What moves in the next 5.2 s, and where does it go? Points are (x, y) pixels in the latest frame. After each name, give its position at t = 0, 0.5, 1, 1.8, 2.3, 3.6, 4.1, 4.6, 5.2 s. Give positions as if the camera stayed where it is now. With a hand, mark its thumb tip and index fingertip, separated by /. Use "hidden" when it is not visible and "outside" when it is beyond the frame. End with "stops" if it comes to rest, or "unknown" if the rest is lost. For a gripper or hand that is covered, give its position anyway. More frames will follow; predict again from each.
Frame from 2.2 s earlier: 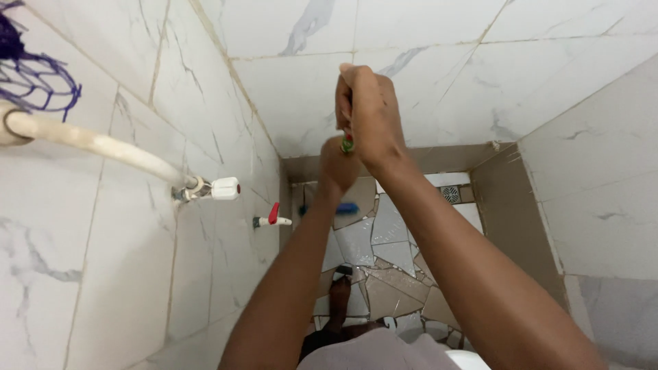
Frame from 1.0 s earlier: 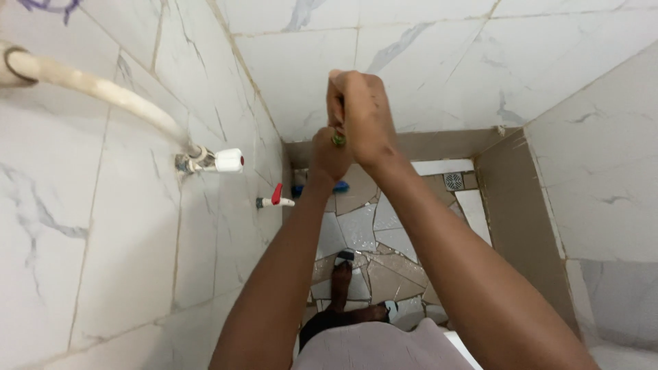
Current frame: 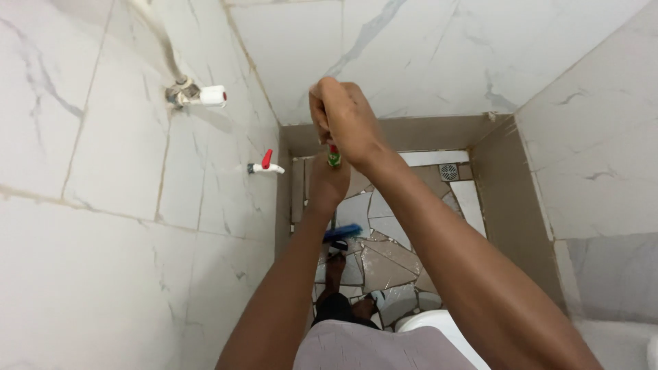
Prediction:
long-handled blue scrub broom: (334, 160) (383, 139) (394, 169) (411, 163) (416, 178) (443, 195) (477, 201) (477, 212) (485, 211)
left hand: (346, 153)/(339, 168) (397, 137)/(389, 139) (404, 169)/(397, 170) (419, 156)/(414, 159) (426, 179)/(412, 183) (443, 198)/(425, 209) (471, 211)/(448, 217) (478, 221)/(469, 216) (476, 218)/(461, 223)
right hand: (319, 86)/(333, 124) (400, 97)/(400, 129) (409, 98)/(407, 138) (444, 96)/(432, 145) (443, 129)/(438, 166) (496, 140)/(481, 174) (571, 136)/(533, 180) (547, 178)/(518, 213) (582, 157)/(553, 198)

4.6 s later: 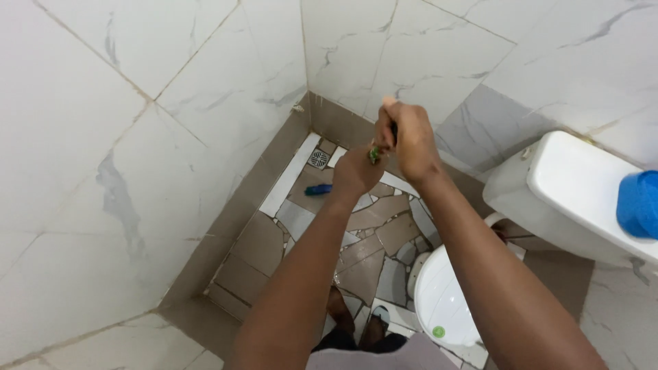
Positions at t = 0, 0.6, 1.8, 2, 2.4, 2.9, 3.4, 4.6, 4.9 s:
long-handled blue scrub broom: (374, 154) (377, 151) (351, 154) (344, 147) (344, 155) (347, 153) (313, 145) (281, 165) (275, 160)
left hand: (386, 154)/(378, 154) (382, 154)/(375, 165) (364, 155)/(362, 162) (358, 146)/(350, 152) (357, 155)/(345, 161) (364, 158)/(360, 171) (338, 146)/(333, 139) (310, 170)/(310, 172) (301, 158)/(295, 163)
right hand: (393, 99)/(395, 141) (399, 68)/(405, 115) (339, 89)/(362, 128) (340, 92)/(362, 131) (333, 109)/(360, 136) (321, 88)/(349, 121) (284, 106)/(317, 133) (228, 111)/(267, 131) (250, 124)/(285, 128)

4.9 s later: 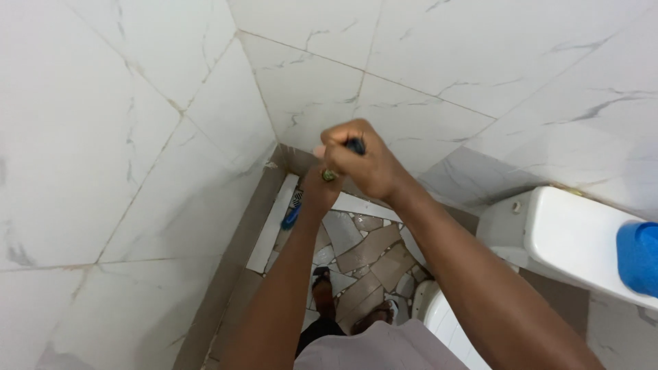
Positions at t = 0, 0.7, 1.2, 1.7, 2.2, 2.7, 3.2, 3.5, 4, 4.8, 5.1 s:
long-handled blue scrub broom: (329, 176) (413, 202) (414, 194) (435, 205) (434, 204) (452, 232) (450, 224) (437, 244) (449, 257) (448, 265) (455, 276)
left hand: (346, 171)/(339, 174) (422, 208)/(419, 206) (421, 197)/(420, 191) (430, 218)/(425, 216) (429, 213)/(423, 209) (448, 240)/(433, 244) (453, 230)/(450, 226) (434, 250)/(429, 247) (449, 262)/(433, 267) (444, 276)/(431, 271) (444, 284)/(424, 284)
right hand: (327, 149)/(359, 157) (429, 141)/(448, 178) (435, 156)/(453, 185) (476, 148)/(487, 187) (501, 167)/(484, 205) (525, 182)/(514, 222) (506, 206)/(491, 233) (501, 224)/(490, 247) (525, 217)/(505, 254) (528, 236)/(506, 270) (549, 242)/(523, 274)

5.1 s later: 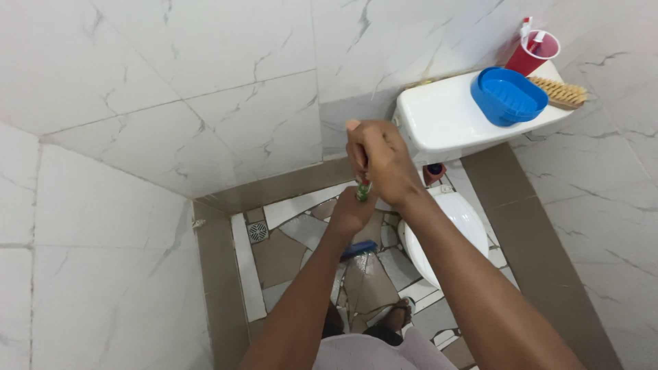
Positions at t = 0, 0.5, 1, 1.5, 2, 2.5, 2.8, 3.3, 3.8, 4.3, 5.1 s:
long-handled blue scrub broom: (362, 193) (354, 165) (371, 179) (371, 164) (380, 177) (392, 147) (380, 136) (365, 174) (348, 139) (336, 170) (310, 157)
left hand: (376, 192)/(369, 205) (369, 163)/(365, 162) (384, 181)/(376, 194) (387, 166)/(380, 167) (399, 180)/(391, 181) (407, 143)/(395, 155) (397, 134)/(386, 123) (378, 170)/(372, 176) (364, 133)/(360, 134) (349, 171)/(343, 177) (327, 148)/(321, 147)
right hand: (353, 124)/(369, 162) (357, 131)/(369, 155) (382, 122)/(393, 153) (386, 122)/(388, 154) (398, 131)/(400, 161) (429, 61)/(414, 118) (416, 89)/(397, 124) (380, 103)/(376, 142) (379, 73)/(372, 125) (344, 105)/(345, 145) (309, 118)/(328, 154)

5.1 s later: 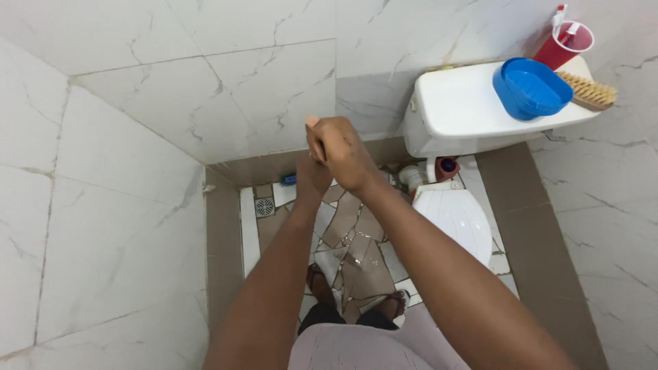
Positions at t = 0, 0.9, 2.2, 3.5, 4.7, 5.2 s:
long-handled blue scrub broom: (317, 158) (313, 164) (288, 162) (245, 192) (230, 209) (252, 217)
left hand: (338, 153)/(333, 150) (337, 158)/(331, 160) (319, 153)/(315, 152) (266, 168)/(251, 160) (248, 184)/(236, 180) (269, 195)/(281, 205)
right hand: (312, 120)/(328, 157) (304, 118)/(315, 149) (282, 132)/(279, 156) (189, 175)/(230, 196) (164, 202)/(214, 216) (155, 183)/(204, 209)

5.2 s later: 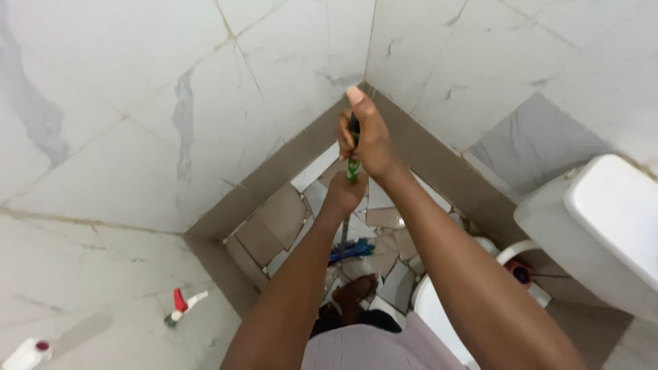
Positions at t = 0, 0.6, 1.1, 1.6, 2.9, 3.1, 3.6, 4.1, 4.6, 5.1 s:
long-handled blue scrub broom: (352, 178) (346, 149) (336, 187) (316, 176) (284, 175) (276, 171) (284, 193) (261, 168) (254, 186) (242, 160)
left hand: (364, 176)/(361, 191) (363, 140)/(356, 140) (358, 183)/(351, 173) (340, 165)/(332, 165) (310, 165)/(303, 167) (300, 157)/(290, 145) (310, 185)/(312, 186) (282, 154)/(275, 157) (280, 169)/(278, 171) (275, 146)/(270, 142)
right hand: (363, 95)/(356, 141) (374, 101)/(350, 118) (332, 130)/(333, 173) (320, 114)/(316, 158) (275, 127)/(280, 162) (260, 135)/(272, 164) (244, 121)/(263, 168) (227, 117)/(243, 158) (216, 132)/(242, 173) (194, 92)/(219, 138)

